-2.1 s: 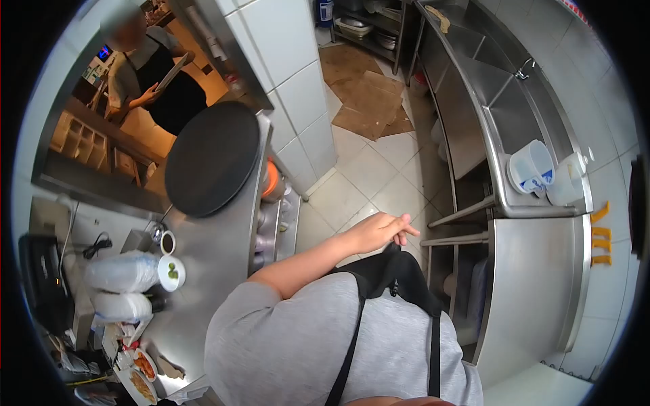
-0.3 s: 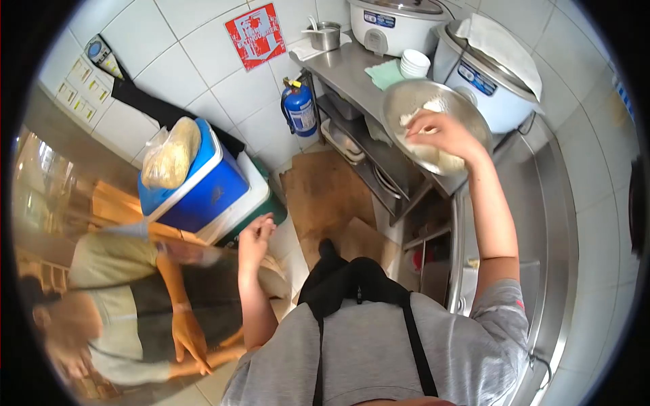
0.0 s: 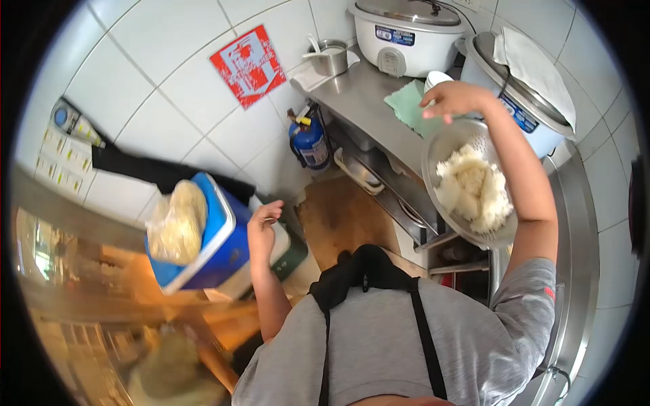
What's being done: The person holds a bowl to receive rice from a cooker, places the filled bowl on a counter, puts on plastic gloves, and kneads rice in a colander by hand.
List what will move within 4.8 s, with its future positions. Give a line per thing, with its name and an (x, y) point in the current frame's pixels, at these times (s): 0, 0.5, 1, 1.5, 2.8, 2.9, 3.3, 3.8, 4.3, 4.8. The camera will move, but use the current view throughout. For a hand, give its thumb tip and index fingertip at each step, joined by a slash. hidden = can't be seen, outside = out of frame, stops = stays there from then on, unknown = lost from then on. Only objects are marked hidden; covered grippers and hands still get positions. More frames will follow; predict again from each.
steel rice cooker lid: (516, 79) (516, 79) (519, 74) (548, 73) (563, 264) (556, 260) (548, 246) (542, 235) stops
white towel: (534, 71) (534, 71) (530, 66) (563, 62) (578, 266) (571, 263) (559, 250) (549, 203) stops
black power cord: (505, 81) (505, 81) (505, 81) (505, 81) outside (478, 1) (441, 40) (427, 40) (436, 45) (452, 49)
small white bowl: (439, 80) (439, 80) (439, 80) (439, 80) (439, 80) (439, 80) (439, 80) (439, 80) (439, 80) (455, 70)
left hand: (271, 221)/(280, 212) (371, 104)/(368, 110) (391, 76)/(392, 82) (426, 70)/(424, 74) outside outside (438, 39)/(436, 32) (428, 66)/(427, 65) (436, 77)/(435, 73) (431, 45)/(427, 44)
right hand: (428, 116)/(426, 107) (480, 9)/(482, 8) (537, 58)/(537, 54) (572, 62)/(575, 59) (575, 287)/(582, 281) (571, 281)/(575, 277) (560, 259)/(564, 257) (592, 230)/(603, 217) (515, 70)/(518, 52) (452, 57)/(461, 54)

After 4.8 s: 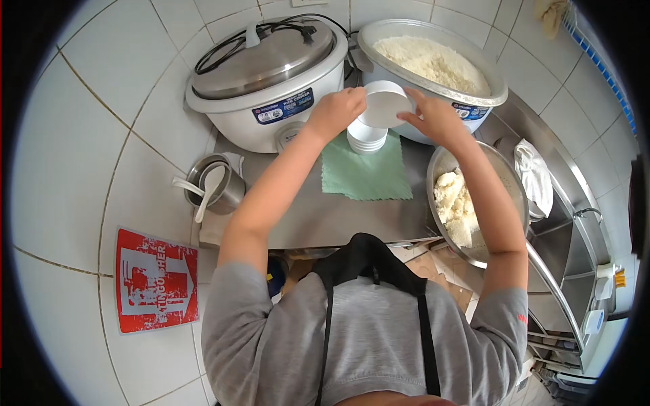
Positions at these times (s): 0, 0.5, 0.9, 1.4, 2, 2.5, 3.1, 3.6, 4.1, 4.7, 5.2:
white towel: (534, 177) (534, 177) (535, 176) (571, 186) (587, 191) (535, 184) stops
small white bowl: (384, 104) (396, 154) (422, 146) (527, 157) (532, 151) (320, 203) (234, 280) (214, 268) (283, 200) (382, 40) (381, 41)
white plastic rice paddle: (210, 188) (210, 188) (210, 188) (210, 188) (210, 188) (210, 188) (204, 183) (214, 167) (227, 127) (425, 43) (422, 60)
left hand: (364, 100)/(355, 100) (416, 154)/(412, 125) (450, 151)/(446, 129) (561, 158)/(557, 156) (562, 141)/(565, 146) (381, 232)/(325, 201) (203, 295)/(213, 278) (174, 290)/(190, 262) (221, 230)/(269, 135) (409, 29)/(362, 22) (411, 30)/(361, 23)
right hand: (410, 108)/(411, 93) (465, 117)/(462, 107) (525, 188)/(533, 185) (567, 191)/(575, 171) (590, 146)/(586, 147) (544, 79)/(537, 71) (195, 207)/(196, 206) (240, 164)/(238, 163) (272, 137)/(271, 126) (441, 41)/(440, 41) (436, 57)/(436, 58)

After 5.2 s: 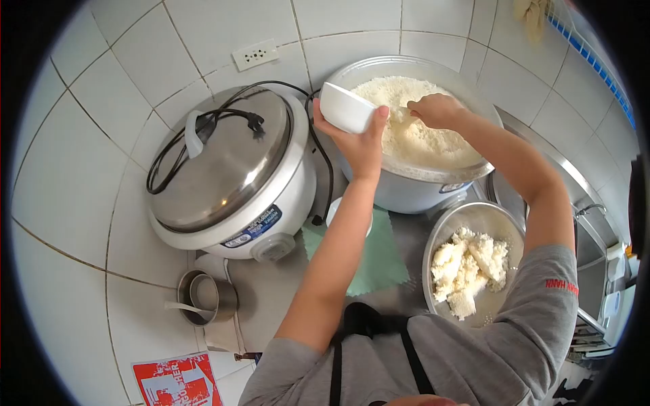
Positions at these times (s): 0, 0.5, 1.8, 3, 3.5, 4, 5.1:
small white bowl: (347, 109) (346, 107) (352, 106) (344, 111) (392, 111) (395, 101) (359, 101)
white plastic rice paddle: (400, 114) (430, 84) (418, 139) (411, 140) (448, 89) (411, 65) (426, 139)
left hand: (387, 108)/(316, 102) (386, 106)/(317, 107) (391, 105)/(323, 104) (304, 116)/(335, 91) (383, 80)/(381, 89) (359, 82)/(386, 83) (373, 95)/(338, 96)
right hand: (418, 114)/(417, 113) (442, 89)/(438, 86) (442, 125)/(444, 124) (439, 141)/(446, 148) (469, 94)/(469, 102) (443, 65)/(442, 64) (441, 142)/(436, 141)

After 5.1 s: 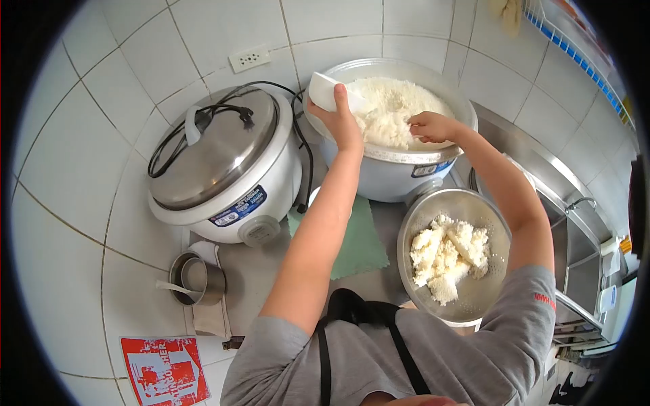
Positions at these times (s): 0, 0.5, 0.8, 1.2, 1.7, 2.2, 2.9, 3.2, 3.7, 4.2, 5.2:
small white bowl: (331, 93) (363, 92) (361, 88) (355, 87) (351, 88) (356, 90) (366, 86) (368, 88) (357, 86) (356, 86) (342, 85)
white plastic rice paddle: (400, 130) (377, 81) (395, 73) (386, 107) (399, 138) (400, 82) (403, 60) (387, 68) (401, 102) (394, 114) (400, 99)
left hand: (339, 86)/(315, 90) (352, 73)/(353, 83) (338, 71)/(354, 80) (328, 72)/(343, 79) (325, 76)/(338, 80) (333, 74)/(333, 90) (327, 73)/(368, 77) (329, 74)/(373, 80) (319, 79)/(357, 76) (316, 79)/(353, 75) (304, 87)/(337, 75)
right hand: (412, 130)/(409, 131) (395, 106)/(387, 92) (421, 87)/(413, 86) (403, 108)/(396, 104) (411, 139)/(403, 132) (417, 90)/(416, 87) (426, 78)/(409, 61) (420, 83)/(406, 63) (417, 107)/(411, 101) (416, 116)/(410, 109) (422, 97)/(417, 96)

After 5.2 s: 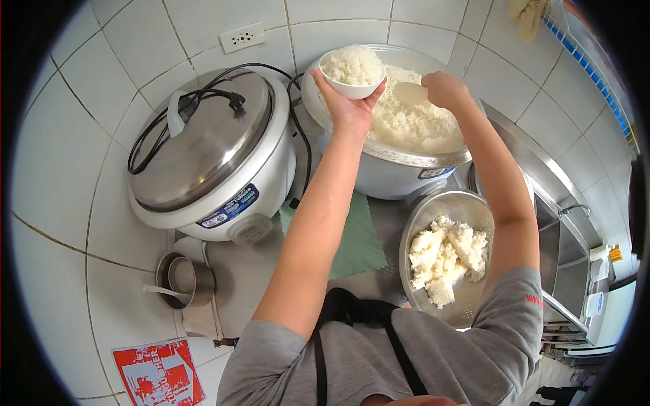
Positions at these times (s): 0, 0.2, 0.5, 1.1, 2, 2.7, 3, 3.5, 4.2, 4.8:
white plastic rice paddle: (410, 92) (414, 102) (416, 127) (394, 121) (413, 98) (433, 104) (424, 115) (418, 114) (416, 111) (411, 109)
right hand: (434, 92)/(429, 91) (436, 100)/(435, 101) (440, 125)/(436, 124) (416, 122)/(408, 119) (435, 99)/(428, 98) (454, 107)/(450, 106) (451, 109)/(445, 107) (441, 110)/(439, 110) (435, 103)/(432, 103) (431, 108)/(424, 104)

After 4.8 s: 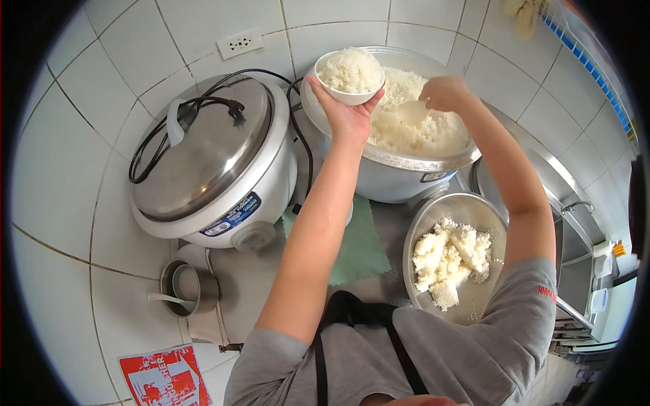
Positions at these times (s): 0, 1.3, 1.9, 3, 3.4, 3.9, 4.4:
small white bowl: (349, 77) (346, 77) (364, 82) (369, 81) (371, 81) (382, 85) (367, 84)
white plastic rice paddle: (411, 112) (400, 117) (416, 75) (431, 82) (439, 78) (403, 59) (415, 93)
left hand: (304, 80)/(343, 62) (304, 79)/(334, 65) (331, 66)/(355, 71) (330, 68)/(368, 74) (332, 67)/(373, 74) (346, 67)/(385, 80) (330, 69)/(366, 76)
right hand: (432, 111)/(424, 106) (416, 123)/(412, 118) (432, 83)/(427, 80) (472, 105)/(446, 78) (476, 96)/(455, 75) (433, 87)/(418, 65) (465, 123)/(440, 100)

